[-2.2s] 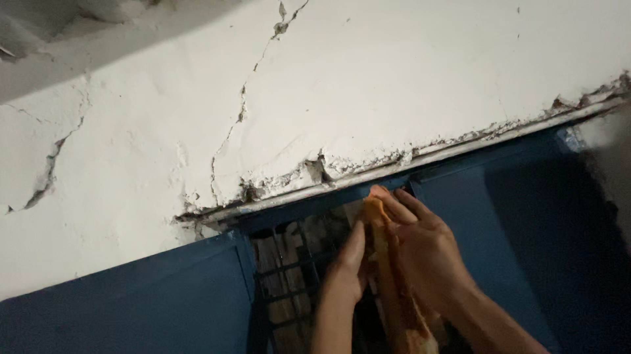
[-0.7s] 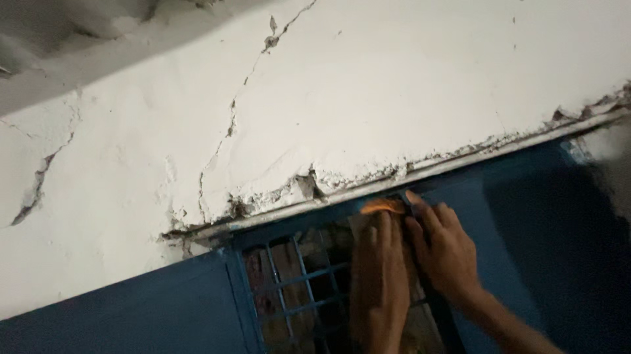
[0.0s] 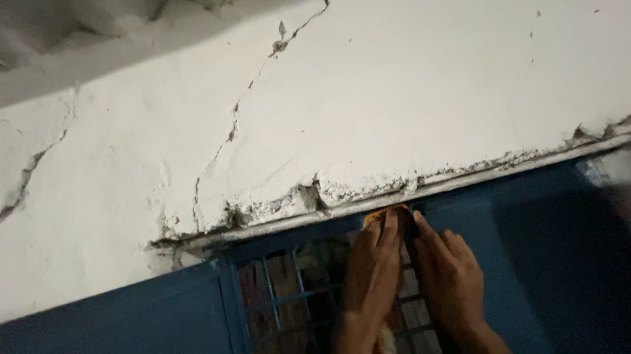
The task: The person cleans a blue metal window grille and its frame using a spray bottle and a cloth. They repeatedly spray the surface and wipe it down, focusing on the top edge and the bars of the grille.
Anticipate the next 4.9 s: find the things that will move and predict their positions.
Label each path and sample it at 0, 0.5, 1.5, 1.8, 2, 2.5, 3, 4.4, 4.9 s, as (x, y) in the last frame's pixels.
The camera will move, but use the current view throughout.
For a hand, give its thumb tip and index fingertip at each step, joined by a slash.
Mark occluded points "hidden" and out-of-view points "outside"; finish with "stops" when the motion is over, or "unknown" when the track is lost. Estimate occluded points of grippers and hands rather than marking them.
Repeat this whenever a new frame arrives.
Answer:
orange patterned cloth: (385, 265) (372, 268) (413, 296) (413, 302) (393, 305) (326, 308) (322, 304) (313, 302) (320, 308)
left hand: (394, 252)/(395, 214) (378, 254)/(385, 209) (396, 235)/(388, 214) (394, 246)/(384, 226) (361, 256)/(347, 248) (346, 247)/(334, 233) (361, 252)/(346, 223) (353, 253)/(334, 234) (354, 243)/(339, 234)

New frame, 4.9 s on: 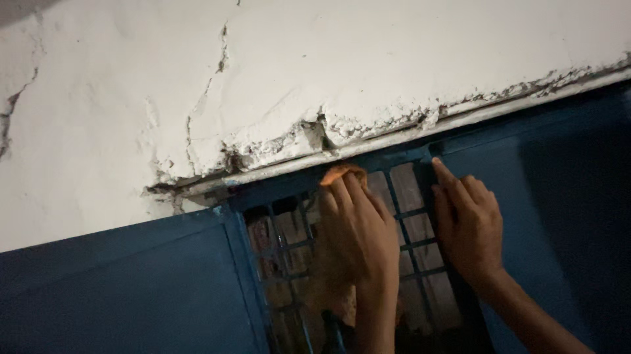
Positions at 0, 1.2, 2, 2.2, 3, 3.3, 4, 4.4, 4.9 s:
orange patterned cloth: (335, 256) (361, 280) (359, 283) (350, 307) (317, 303) (308, 300) (300, 301) (304, 304) (319, 287)
left hand: (369, 188)/(352, 180) (324, 208)/(319, 182) (320, 203)/(301, 183) (301, 203)/(306, 191) (246, 231)/(264, 222) (232, 254)/(253, 232) (196, 248)/(205, 245) (177, 252)/(204, 250) (174, 263)/(209, 253)
right hand: (440, 191)/(438, 162) (443, 196)/(440, 165) (395, 238)/(371, 220) (316, 236)/(302, 207) (316, 247)/(300, 213) (290, 255)/(287, 209) (278, 257)/(260, 215) (275, 251)/(253, 215) (295, 254)/(268, 209)

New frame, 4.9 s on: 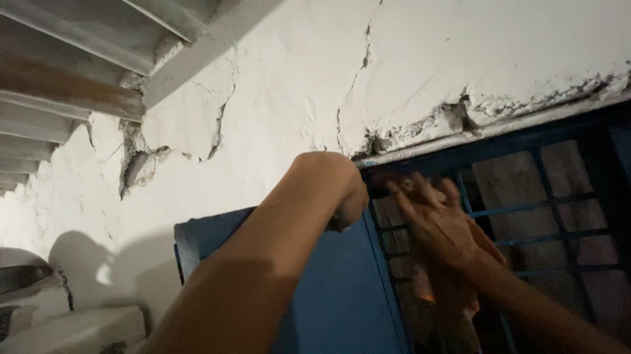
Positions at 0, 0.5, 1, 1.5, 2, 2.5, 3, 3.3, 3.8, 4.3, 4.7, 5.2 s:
orange patterned cloth: (444, 267) (454, 274) (464, 258) (457, 274) (502, 277) (493, 278) (497, 287) (529, 275) (538, 285) (554, 298) (556, 312) (562, 322)
left hand: (331, 225)/(351, 221) (345, 227)/(367, 210) (350, 226)/(381, 213) (370, 236)/(375, 225) (438, 224)/(400, 201) (437, 228)/(422, 223) (442, 255)/(417, 218) (441, 258)/(411, 216) (449, 258)/(412, 224) (447, 254)/(413, 216) (446, 269)/(407, 229) (441, 252)/(411, 209)
right hand: (418, 234)/(393, 189) (429, 222)/(424, 179) (449, 219)/(454, 179) (437, 227)/(422, 197) (485, 212)/(491, 164) (479, 255)/(443, 172) (467, 260)/(442, 198) (502, 192)/(492, 160) (489, 231)/(470, 200) (502, 238)/(479, 206) (498, 255)/(472, 214) (510, 247)/(480, 235)

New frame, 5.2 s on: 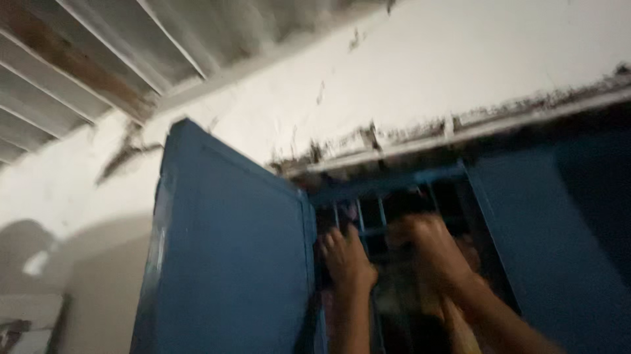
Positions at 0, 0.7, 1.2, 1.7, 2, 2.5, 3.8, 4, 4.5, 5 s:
orange patterned cloth: (444, 295) (440, 291) (430, 258) (403, 262) (402, 269) (399, 272) (398, 279) (389, 276) (402, 279) (402, 276)
left hand: (368, 255)/(348, 216) (365, 261)/(349, 227) (352, 262)/(346, 227) (348, 249)/(346, 230) (342, 237)/(340, 230) (349, 246)/(344, 230) (345, 256)/(345, 230) (350, 249)/(347, 226) (363, 252)/(357, 224) (361, 252)/(356, 221)
right hand: (409, 236)/(389, 226) (403, 224)/(391, 222) (401, 195)/(412, 195) (379, 207)/(385, 202) (376, 205)/(387, 205) (372, 213)/(383, 210) (374, 215)/(391, 218) (384, 229)/(389, 222) (390, 223)/(390, 220) (388, 221)/(394, 215)

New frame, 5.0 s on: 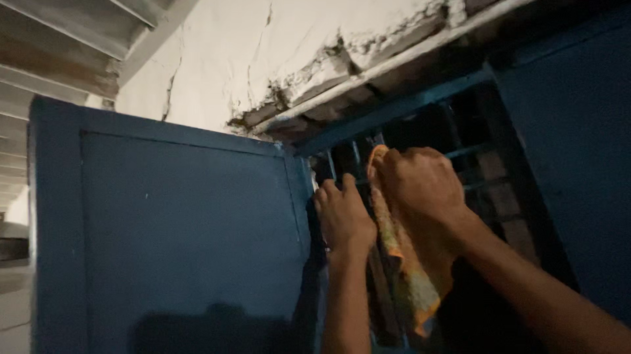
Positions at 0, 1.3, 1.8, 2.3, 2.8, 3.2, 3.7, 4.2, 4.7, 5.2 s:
orange patterned cloth: (409, 246) (393, 220) (411, 196) (394, 211) (423, 230) (409, 222) (399, 216) (390, 197) (372, 198) (431, 166)
left hand: (358, 219)/(348, 180) (355, 212)/(345, 184) (362, 219)/(350, 181) (344, 212)/(335, 173) (335, 207)/(336, 179) (337, 204)/(337, 178) (333, 195)/(330, 170) (344, 200)/(332, 173) (356, 159)/(380, 172) (433, 119)/(429, 121)
right hand: (386, 178)/(393, 166) (387, 178)/(388, 167) (409, 159)/(405, 147) (375, 159)/(392, 170) (414, 184)/(425, 178) (402, 182)/(409, 178) (398, 177)/(403, 175) (396, 173)/(402, 156) (410, 183)/(422, 160) (480, 117)/(499, 103)

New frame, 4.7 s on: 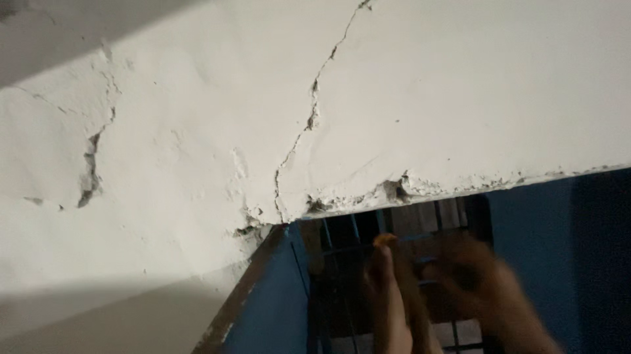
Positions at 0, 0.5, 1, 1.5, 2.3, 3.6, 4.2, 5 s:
orange patterned cloth: (404, 290) (464, 280) (451, 271) (452, 277) (360, 270) (363, 269) (378, 278) outside
left hand: (385, 247)/(396, 248) (467, 236)/(451, 219) (478, 249)/(458, 230) (469, 252)/(451, 233) (387, 264)/(373, 246) (357, 222)/(350, 221) (359, 226)/(355, 228) outside/(484, 333)
right hand: (435, 277)/(438, 249) (491, 229)/(506, 221) (491, 233)/(504, 218) (496, 236)/(503, 224) (391, 258)/(412, 228) (390, 268)/(403, 236) (396, 271)/(406, 238) outside/(493, 333)

